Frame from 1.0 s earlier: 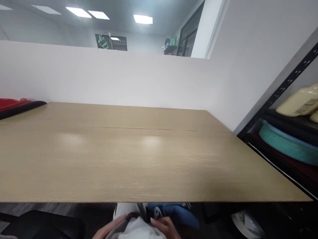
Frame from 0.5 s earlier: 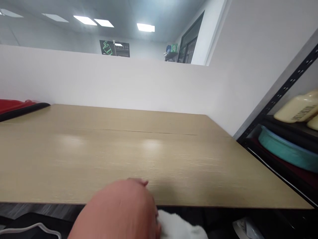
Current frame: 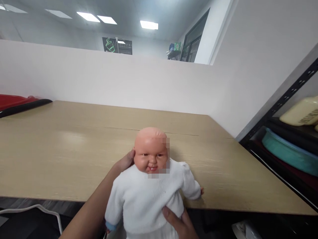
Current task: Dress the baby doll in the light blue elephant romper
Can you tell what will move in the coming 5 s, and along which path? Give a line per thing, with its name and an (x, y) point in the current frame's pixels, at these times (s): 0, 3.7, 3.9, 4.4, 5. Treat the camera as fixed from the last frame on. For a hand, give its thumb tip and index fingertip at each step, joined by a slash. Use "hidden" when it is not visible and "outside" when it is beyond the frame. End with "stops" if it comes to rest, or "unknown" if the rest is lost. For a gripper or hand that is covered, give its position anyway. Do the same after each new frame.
baby doll in white outfit: (152, 212) (150, 132) stops
light blue elephant romper: hidden (174, 187) (156, 194) (148, 199) (145, 171)
left hand: (134, 149)/(153, 152) (146, 158)/(156, 146) (139, 183)/(152, 164) (146, 162)/(148, 151) (141, 145)/(142, 141)

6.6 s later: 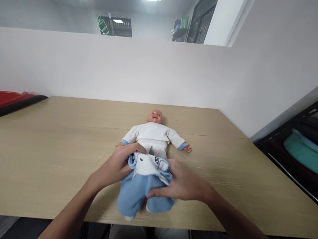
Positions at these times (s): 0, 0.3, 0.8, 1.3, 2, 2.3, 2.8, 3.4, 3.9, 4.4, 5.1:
light blue elephant romper: (146, 183) (148, 186) (150, 183) (152, 203) (140, 207) (141, 203) (144, 198) (149, 193) (152, 179) (154, 184) (165, 187)
left hand: (138, 159)/(142, 160) (137, 182)/(142, 166) (134, 186)/(147, 174) (137, 203)/(146, 199) (129, 209)/(133, 202) (130, 204)/(138, 186) (133, 192)/(139, 179) (137, 177)/(138, 169) (137, 173)/(139, 165) (132, 171)/(137, 162) (173, 186)/(164, 180)
right hand: (151, 201)/(148, 169) (151, 169)/(146, 159) (153, 172)/(148, 164) (162, 204)/(146, 194) (146, 221)/(143, 193) (150, 210)/(151, 181) (151, 198)/(148, 178) (152, 187)/(145, 180) (149, 168)/(151, 170) (163, 175)/(161, 172) (173, 190)/(167, 183)

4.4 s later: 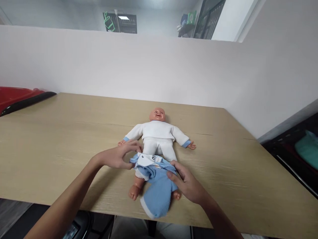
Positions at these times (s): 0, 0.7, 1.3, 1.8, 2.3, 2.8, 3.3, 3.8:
light blue elephant romper: (157, 181) (168, 184) (174, 187) (174, 197) (170, 185) (168, 177) (167, 169) (166, 170)
left hand: (136, 167)/(141, 158) (177, 183)/(168, 177) (175, 193)/(173, 187) (163, 191)/(170, 177) (165, 183)/(173, 166) (163, 179)/(171, 169) (166, 174)/(165, 169) (160, 171)/(160, 156)
right hand: (167, 172)/(164, 169) (176, 187)/(170, 180) (176, 192)/(177, 179) (182, 204)/(182, 196) (174, 194)/(177, 185) (177, 187)/(179, 171) (178, 179)/(178, 168) (180, 158)/(176, 158)

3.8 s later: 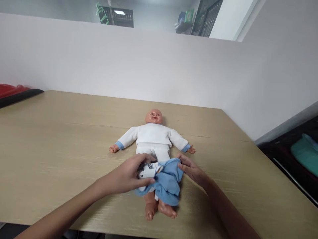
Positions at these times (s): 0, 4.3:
light blue elephant romper: (163, 179) (155, 162)
right hand: (177, 165)/(173, 163) (170, 148)/(168, 146)

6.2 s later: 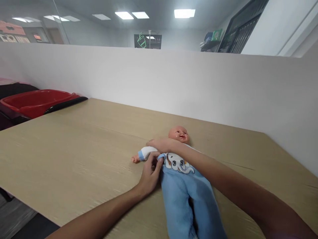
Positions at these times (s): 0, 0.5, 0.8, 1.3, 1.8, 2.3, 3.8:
baby doll in white outfit: (183, 175) (180, 173) (174, 171) (175, 168) (175, 170) stops
light blue elephant romper: (187, 190) (183, 186) (174, 184) (171, 183) (172, 184) stops
left hand: (163, 159)/(163, 160) (155, 156)/(155, 156) (152, 145)/(150, 148) (161, 141)/(158, 143) (163, 145)/(156, 151) (164, 148)/(154, 151) (151, 156)/(145, 156)
right hand: (152, 153)/(149, 151) (166, 149)/(160, 144) (166, 149)/(163, 147) (164, 139)/(163, 145) (164, 143)/(167, 147) (164, 146)/(162, 143) (170, 146)/(173, 149)

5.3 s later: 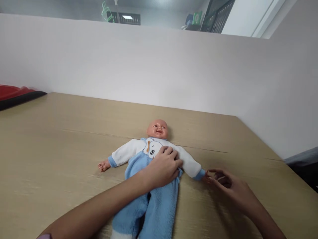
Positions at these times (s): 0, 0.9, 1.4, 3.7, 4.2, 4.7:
left hand: (180, 171)/(180, 167) (182, 179)/(184, 176) (178, 168)/(182, 165) (164, 140)/(165, 140) (160, 142)/(163, 140) (180, 188)/(175, 176)
right hand: (209, 178)/(208, 174) (187, 160)/(188, 162) (182, 173)/(178, 169) (168, 142)/(165, 147) (189, 176)/(180, 157) (190, 173)/(180, 156)

